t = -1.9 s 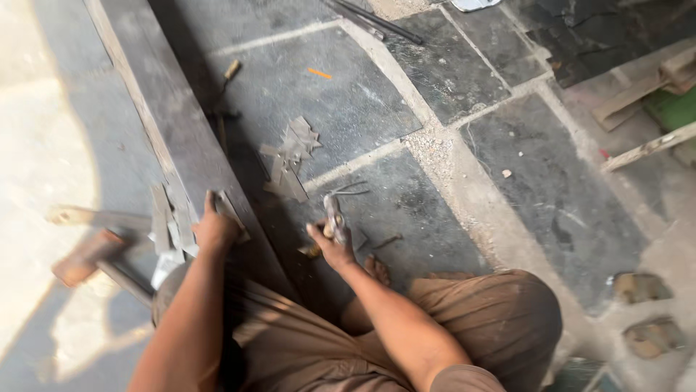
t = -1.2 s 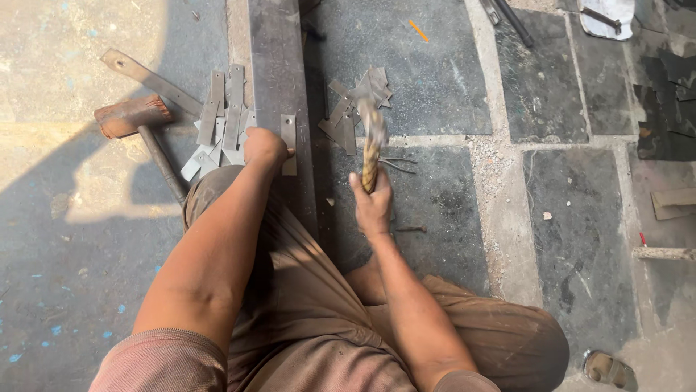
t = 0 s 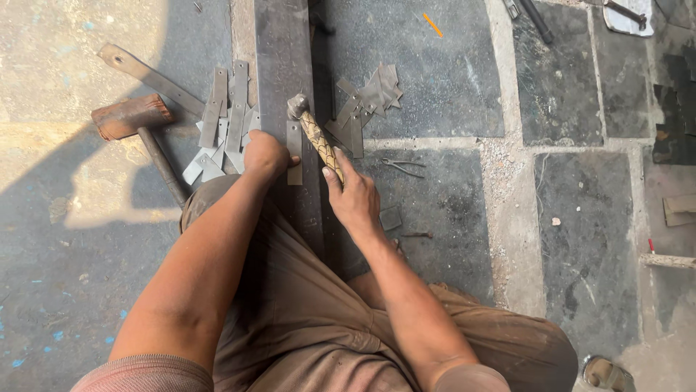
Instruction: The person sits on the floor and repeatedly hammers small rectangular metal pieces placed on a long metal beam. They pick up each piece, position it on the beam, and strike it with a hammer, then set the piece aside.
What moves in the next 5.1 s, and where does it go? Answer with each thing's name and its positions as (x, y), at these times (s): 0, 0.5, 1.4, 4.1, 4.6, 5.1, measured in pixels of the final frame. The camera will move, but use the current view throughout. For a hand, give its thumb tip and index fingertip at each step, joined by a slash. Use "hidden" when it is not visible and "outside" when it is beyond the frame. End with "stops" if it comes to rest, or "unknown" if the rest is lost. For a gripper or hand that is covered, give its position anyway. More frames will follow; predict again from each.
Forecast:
ball-peen hammer with yellow patterned handle: (318, 139) (330, 128) (355, 230) (356, 221) stops
left hand: (297, 158)/(258, 141) (297, 160)/(261, 149) (268, 148)/(258, 146) unknown
right hand: (326, 172)/(338, 149) (332, 164)/(348, 142) (350, 210)/(353, 208) (611, 322)/(659, 294) (673, 256)/(664, 224) (441, 264)/(451, 235)

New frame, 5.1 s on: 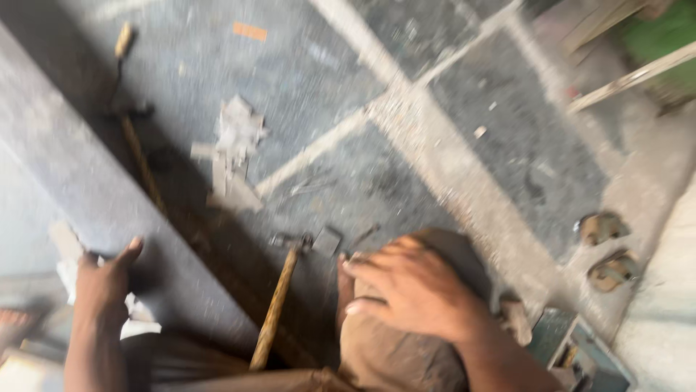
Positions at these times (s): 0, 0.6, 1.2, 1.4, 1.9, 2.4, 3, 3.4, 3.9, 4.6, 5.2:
ball-peen hammer with yellow patterned handle: (278, 294) (278, 294) (278, 294) (278, 294) (278, 294) (278, 294) (278, 294) (278, 294) (278, 294) (291, 294) (186, 286)
small rectangular metal strip with hole: (242, 193) (242, 193) (242, 193) (242, 193) (242, 193) (242, 193) (240, 191) (254, 198) (162, 258) (181, 258) (179, 257)
left hand: (135, 245)/(101, 252) (126, 235)/(120, 253) (124, 233)/(118, 251) (125, 235)/(122, 256) (128, 236)/(124, 258) (167, 234)/(86, 256) (167, 236)/(77, 258) (158, 229)/(83, 254) (177, 248)/(133, 224) (184, 259)/(126, 229) (191, 263)/(165, 278)
right hand: (363, 304)/(360, 260) (350, 296)/(352, 251) (353, 296)/(353, 251) (354, 297)/(353, 252) (355, 299)/(354, 252) (332, 279)/(333, 245) (248, 207)/(260, 196) (253, 207)/(258, 196) (178, 310)/(178, 282) (271, 279)/(271, 283) (218, 305)/(213, 263)

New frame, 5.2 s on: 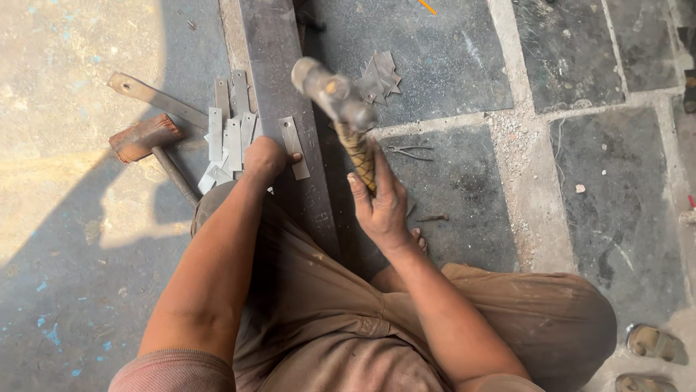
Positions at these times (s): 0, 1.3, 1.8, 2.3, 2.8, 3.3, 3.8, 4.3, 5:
ball-peen hammer with yellow patterned handle: (352, 142) (314, 139) (312, 141) (358, 214) (344, 218) (344, 218) (344, 218) (350, 202) (320, 130)
small rectangular metal strip with hole: (348, 131) (348, 131) (348, 131) (348, 131) (347, 135) (348, 127) (293, 144) (296, 143) (294, 149)
left hand: (301, 157)/(274, 160) (305, 161)/(278, 165) (304, 159)/(279, 164) (252, 120)/(220, 121) (283, 107)/(252, 113) (278, 104)/(258, 119) (270, 122)/(264, 132) (303, 149)/(260, 131) (302, 154)/(264, 142)
right hand: (349, 176)/(370, 140) (333, 173)/(342, 140) (332, 176)/(340, 143) (347, 220)/(361, 224) (357, 148)/(370, 133) (353, 112)/(358, 108) (325, 137)/(328, 134) (346, 205)/(348, 209) (339, 165)/(348, 133)

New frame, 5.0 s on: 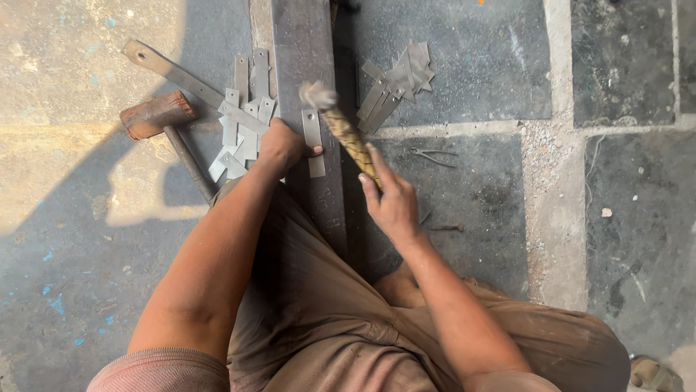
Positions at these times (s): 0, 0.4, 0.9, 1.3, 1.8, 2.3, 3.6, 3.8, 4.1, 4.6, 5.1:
ball-peen hammer with yellow patterned handle: (346, 136) (434, 162) (356, 128) (340, 131) (353, 147) (374, 215) (373, 198) (373, 196) (373, 196) (367, 207) (385, 175)
small rectangular metal strip with hole: (378, 115) (378, 115) (378, 115) (378, 115) (378, 115) (378, 115) (358, 118) (321, 129) (315, 132) (308, 121) (309, 121)
left hand: (321, 149)/(282, 131) (320, 150)/(283, 133) (321, 149)/(284, 130) (322, 146)/(284, 129) (319, 143)/(287, 127) (276, 103)/(230, 74) (308, 87)/(264, 78) (294, 71)/(255, 62) (312, 127)/(296, 91) (312, 117)/(289, 75) (324, 137)/(292, 145)
right hand: (361, 173)/(374, 139) (397, 198)/(403, 166) (370, 186)/(385, 152) (353, 172)/(366, 148) (353, 180)/(366, 176) (365, 217)/(381, 223) (354, 135)/(359, 139) (313, 160)/(328, 143) (312, 187)/(322, 148) (364, 241)/(374, 218) (378, 191)/(394, 198)

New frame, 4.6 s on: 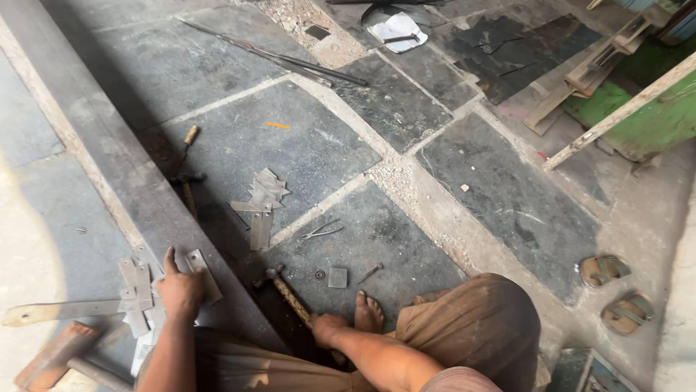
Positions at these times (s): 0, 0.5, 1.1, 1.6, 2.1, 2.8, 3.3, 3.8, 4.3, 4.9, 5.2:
ball-peen hammer with yellow patterned handle: (298, 308) (288, 273) (226, 269) (225, 257) (227, 255) (239, 268) (298, 315) (307, 324) (307, 324) (295, 320) (289, 317)
small rectangular metal strip with hole: hidden hidden hidden hidden hidden (264, 233) (264, 233) (264, 233) (262, 234) (230, 277) (228, 278)
left hand: (204, 271)/(168, 253) (224, 278)/(201, 303) (223, 285)/(203, 306) (224, 286)/(205, 306) (226, 287)/(206, 306) (220, 283)/(205, 300) (156, 290)/(145, 301) (190, 258)/(156, 281) (198, 258)/(166, 284) (174, 261)/(172, 279) (180, 259)/(167, 278)
right hand: (313, 337)/(311, 313) (289, 287)/(310, 285) (253, 288)/(253, 259) (254, 286)/(253, 257) (253, 284)/(254, 254) (264, 294)/(269, 275) (305, 335)/(311, 326) (286, 297)/(303, 294) (250, 246)/(269, 248) (226, 280)/(236, 271) (243, 309)/(255, 284)

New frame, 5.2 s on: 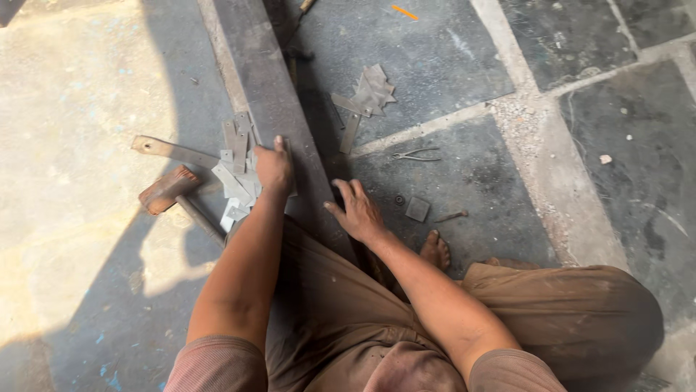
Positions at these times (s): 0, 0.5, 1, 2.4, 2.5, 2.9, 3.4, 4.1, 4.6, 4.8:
ball-peen hammer with yellow patterned handle: (363, 226) (354, 220) (367, 189) (307, 154) (308, 152) (309, 152) (378, 204) (394, 228) stops
small rectangular metal strip with hole: (320, 170) (316, 169) (313, 169) (301, 175) (302, 176) (302, 175) (279, 153) hidden hidden hidden
left hand: (278, 135)/(263, 149) (266, 155)/(259, 154) (312, 168)/(258, 156) (309, 179)/(291, 186) (309, 181)/(292, 189) (309, 179)/(291, 188) (290, 155)/(272, 168) (218, 135)/(230, 152) (224, 137)/(229, 148) (220, 144)/(221, 157)
right hand: (326, 205)/(341, 184) (367, 253)/(368, 250) (362, 192)/(374, 200) (332, 192)/(336, 158) (335, 192)/(339, 158) (330, 189)/(334, 158) (361, 206)/(369, 212) (549, 148)/(548, 164) (661, 96)/(640, 108) outside/(676, 63)

